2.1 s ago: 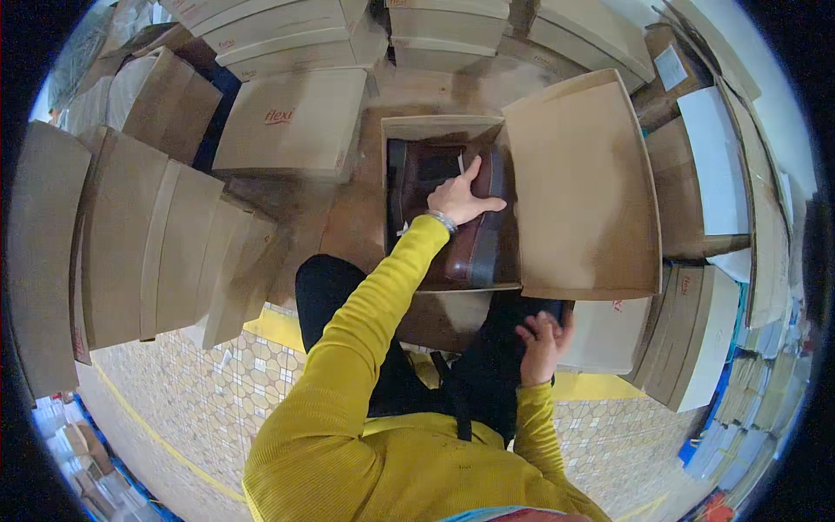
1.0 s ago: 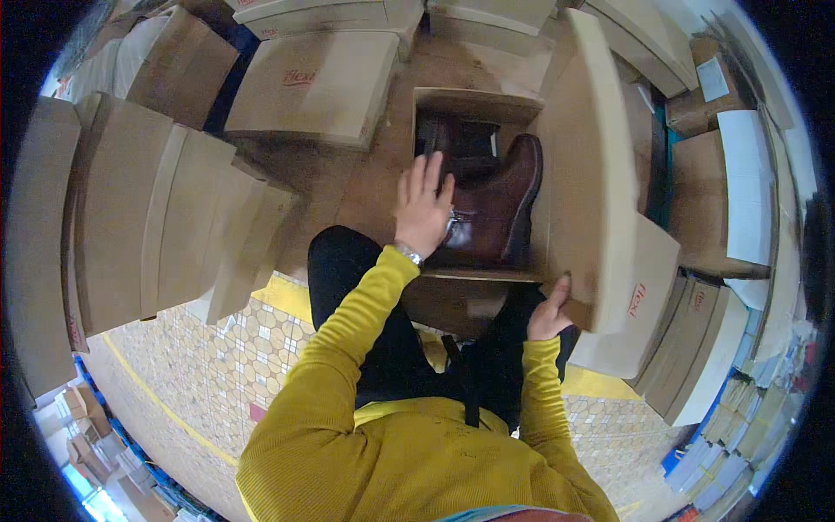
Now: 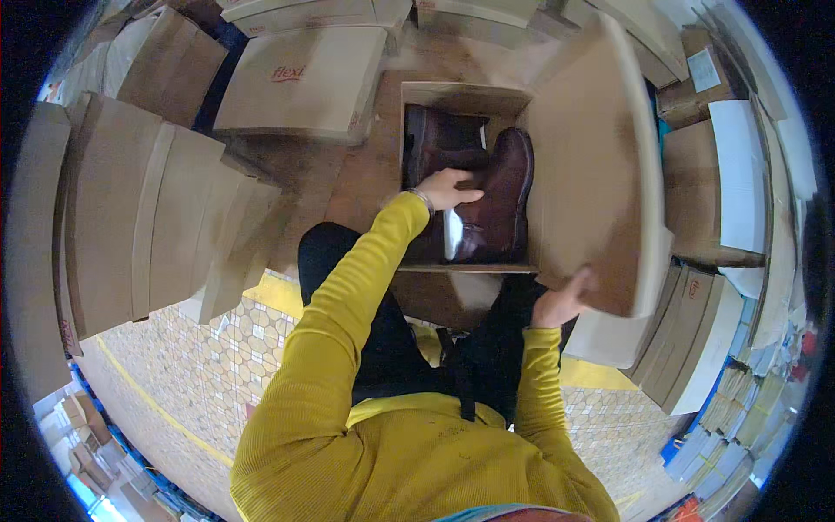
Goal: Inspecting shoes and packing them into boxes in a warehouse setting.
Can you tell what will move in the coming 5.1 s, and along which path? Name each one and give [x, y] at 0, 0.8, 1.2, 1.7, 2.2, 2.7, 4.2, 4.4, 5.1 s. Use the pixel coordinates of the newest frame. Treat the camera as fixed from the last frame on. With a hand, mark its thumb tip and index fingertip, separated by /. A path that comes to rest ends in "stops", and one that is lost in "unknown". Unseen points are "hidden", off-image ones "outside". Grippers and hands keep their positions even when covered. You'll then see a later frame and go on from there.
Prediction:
brown leather ankle boot: [493, 206] [490, 180] [613, 271] [539, 260] [585, 299] [518, 182] [512, 156] [503, 172] [484, 180]
left hand: [476, 198]/[468, 180] [467, 199]/[472, 189] [582, 292]/[601, 265] [532, 244]/[538, 217] [586, 287]/[584, 276] [508, 172]/[515, 156] [495, 162]/[493, 153] [485, 196]/[480, 169] [471, 195]/[461, 177]
right hand: [574, 272]/[584, 258] [490, 223]/[496, 211] [583, 314]/[588, 314] [563, 251]/[573, 235] [581, 305]/[585, 286] [522, 167]/[524, 166] [511, 173]/[511, 167] [515, 190]/[521, 174] [502, 192]/[499, 179]

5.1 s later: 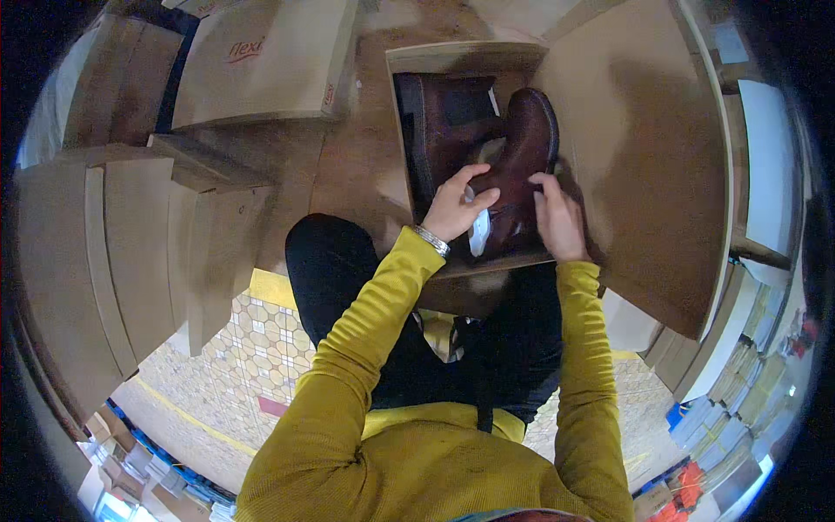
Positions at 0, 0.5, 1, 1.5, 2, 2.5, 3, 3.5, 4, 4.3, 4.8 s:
tan Flexi shoe box: [480, 159] [503, 163] [501, 149] [510, 135] [608, 63] [631, 63] [659, 138] stops
brown leather ankle boot: [515, 176] [481, 228] hidden hidden hidden hidden hidden hidden hidden hidden hidden
tan Flexi shoe box: [267, 59] [267, 59] [267, 59] [267, 59] [267, 59] [272, 63] [371, 141] [395, 124] stops
brown leather ankle boot: hidden hidden hidden hidden hidden hidden [288, 186] [288, 186] [276, 173] [238, 174] [301, 448]
left hand: [498, 197]/[484, 169] [493, 196]/[499, 181] [389, 192]/[391, 163] [471, 182]/[461, 170] [332, 132]/[292, 149] [277, 124]/[253, 122] [402, 335]/[325, 236] [383, 272]/[384, 246] [372, 295]/[365, 290] [317, 286]/[308, 280] [327, 313]/[377, 261]
right hand: [539, 193]/[535, 177] [497, 310]/[498, 299] [560, 274]/[598, 254] [510, 278]/[517, 215] [602, 140]/[624, 80] [627, 163]/[650, 108] [501, 268]/[550, 223] [414, 183]/[422, 129] [301, 146]/[371, 105] [292, 145]/[343, 86] [410, 383]/[324, 381]

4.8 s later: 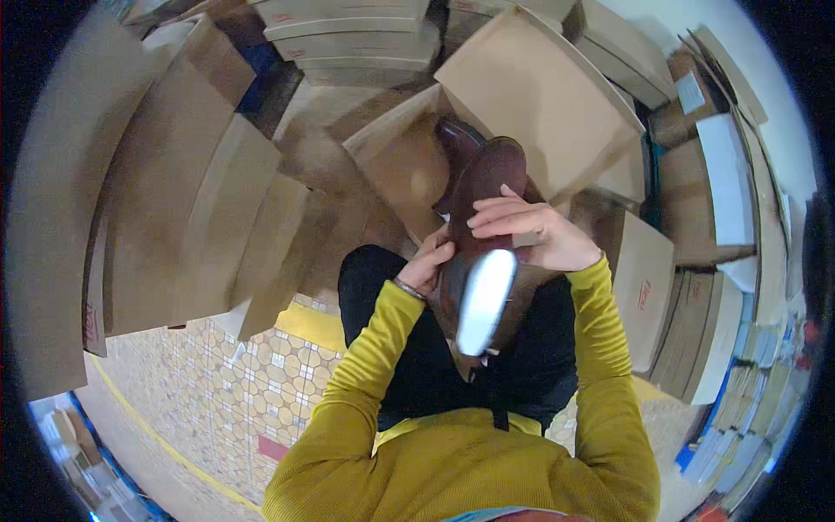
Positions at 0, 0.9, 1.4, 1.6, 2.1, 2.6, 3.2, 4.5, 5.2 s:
brown leather ankle boot: [485, 241] [533, 241] [520, 232] [519, 233] [524, 227] [497, 236] [534, 256] [516, 232] [495, 227]
left hand: [448, 238]/[469, 223] [475, 234]/[489, 230] [480, 238]/[485, 225] [478, 238]/[471, 218] [495, 244]/[470, 208] [481, 236]/[479, 217] [495, 232]/[528, 241] [462, 216]/[483, 205] [462, 211]/[454, 195]
right hand: [516, 255]/[478, 235] [553, 288]/[552, 286] [556, 269]/[550, 266] [558, 262]/[550, 264] [554, 279]/[548, 277] [548, 250]/[552, 232] [568, 210]/[573, 178] [544, 258]/[537, 241] [558, 272]/[550, 275]

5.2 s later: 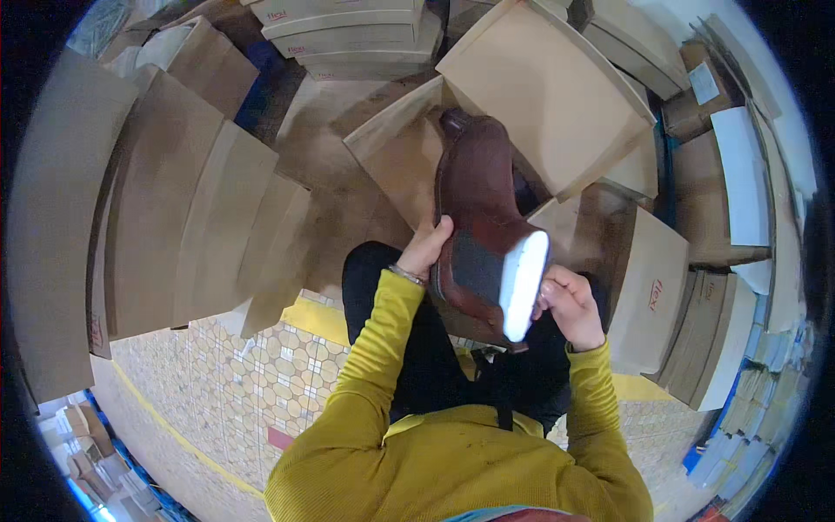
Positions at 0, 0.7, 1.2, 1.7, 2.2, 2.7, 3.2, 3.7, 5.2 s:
tan Flexi shoe box: [441, 163] [441, 163] [441, 163] [441, 163] [441, 163] [435, 168] [437, 161] [448, 161] [536, 480]
brown leather ankle boot: [483, 228] [550, 199] [566, 203] [567, 211] [423, 187] [394, 162] hidden hidden hidden
left hand: [450, 210]/[445, 191] [576, 308]/[493, 223] [583, 312]/[502, 228] [529, 284]/[497, 196] [401, 196]/[420, 184] [399, 204]/[363, 180] [354, 181]/[382, 178] [409, 199]/[399, 181] [411, 136]/[440, 103]
right hand: [550, 278]/[542, 280] [554, 232]/[519, 223] [588, 247]/[563, 230] [618, 257]/[616, 226] [462, 239]/[461, 177] [471, 180]/[485, 152] [514, 236]/[523, 198] [576, 139]/[579, 127] [687, 299]/[749, 160]

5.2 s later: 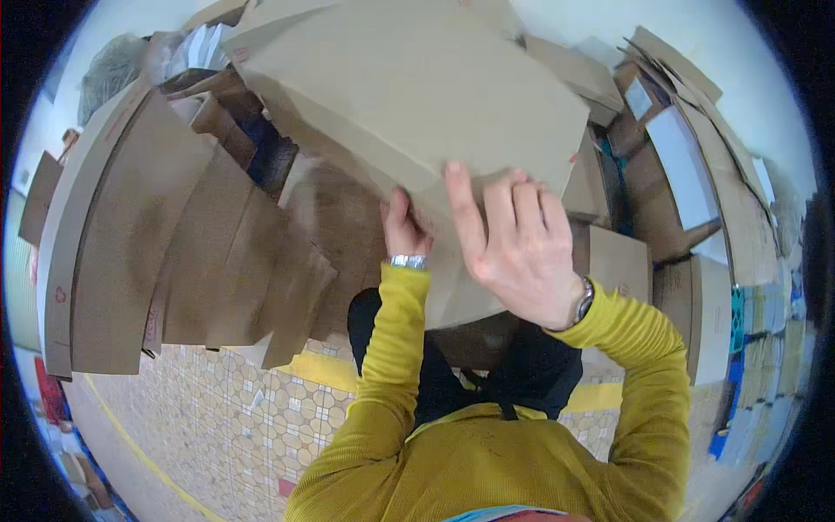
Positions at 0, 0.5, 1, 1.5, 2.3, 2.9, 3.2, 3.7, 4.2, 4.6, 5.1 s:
plain-lidded tan shoe box: [411, 104] [461, 247] [477, 242] [477, 242] [477, 242] [477, 242] [486, 245] [483, 236] [473, 231] [455, 229] [557, 243]
brown leather ankle boot: hidden [410, 245] [418, 228] [436, 225] [442, 214] [453, 224] [445, 198] [433, 225] [430, 231] hidden hidden
left hand: [391, 188]/[405, 169] [397, 276]/[402, 267] [453, 245]/[441, 199] [451, 236]/[430, 171] [465, 216]/[435, 200] [412, 224]/[455, 185] [458, 218]/[443, 159] [451, 243]/[441, 190] [396, 226]/[369, 210] [415, 255]/[414, 250] [536, 277]/[526, 261]
right hand: [494, 206]/[461, 154] [632, 197]/[635, 172] [531, 213]/[534, 192] [513, 215]/[514, 194] [525, 224]/[527, 206] [586, 232]/[604, 223] [609, 230]/[646, 234] [607, 230]/[647, 233] [576, 263]/[593, 247] [566, 240]/[557, 236] [648, 294]/[636, 285]

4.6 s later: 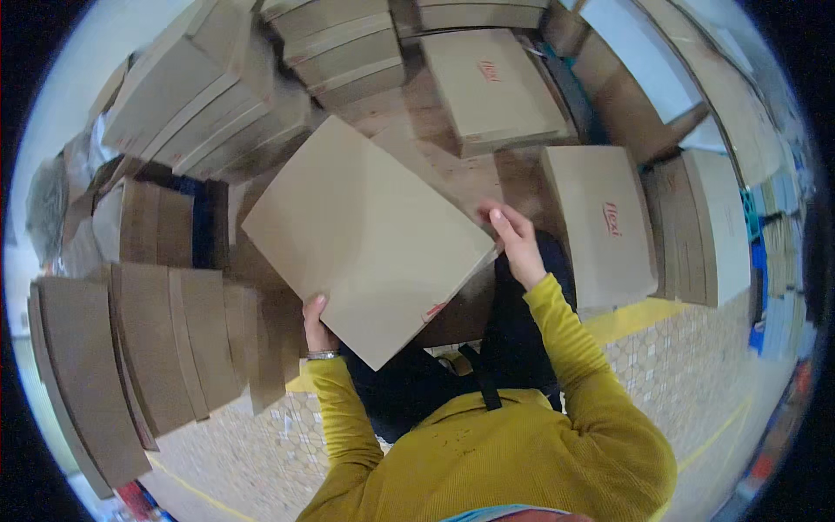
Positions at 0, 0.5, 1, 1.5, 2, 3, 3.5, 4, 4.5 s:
tan Flexi shoe box: hidden [360, 233] [360, 233] [354, 244] [352, 238] [463, 284] [463, 284] hidden hidden
plain-lidded tan shoe box: [365, 238] [488, 217] [634, 240] hidden hidden [633, 234] stops
tan Flexi shoe box: [176, 78] [176, 78] [176, 78] [176, 78] [165, 90] [376, 210] [387, 198] [377, 217] [354, 244]
white tissue paper sheet: hidden hidden hidden hidden hidden hidden hidden [279, 232] [240, 270]
left hand: [316, 297]/[323, 283] [458, 282]/[447, 259] [474, 269]/[450, 225] [339, 275]/[315, 268] [332, 272]/[308, 259] [315, 268]/[309, 248] [314, 260]/[295, 226] [196, 360]/[167, 314] [180, 429]/[137, 418]
right hand: [493, 216]/[485, 209] [637, 247]/[619, 234] [696, 255]/[705, 256] [167, 90]/[136, 72] [164, 46]/[166, 46] [398, 356]/[391, 339] [483, 192]/[466, 170] [389, 273]/[383, 263] [339, 308]/[325, 297]

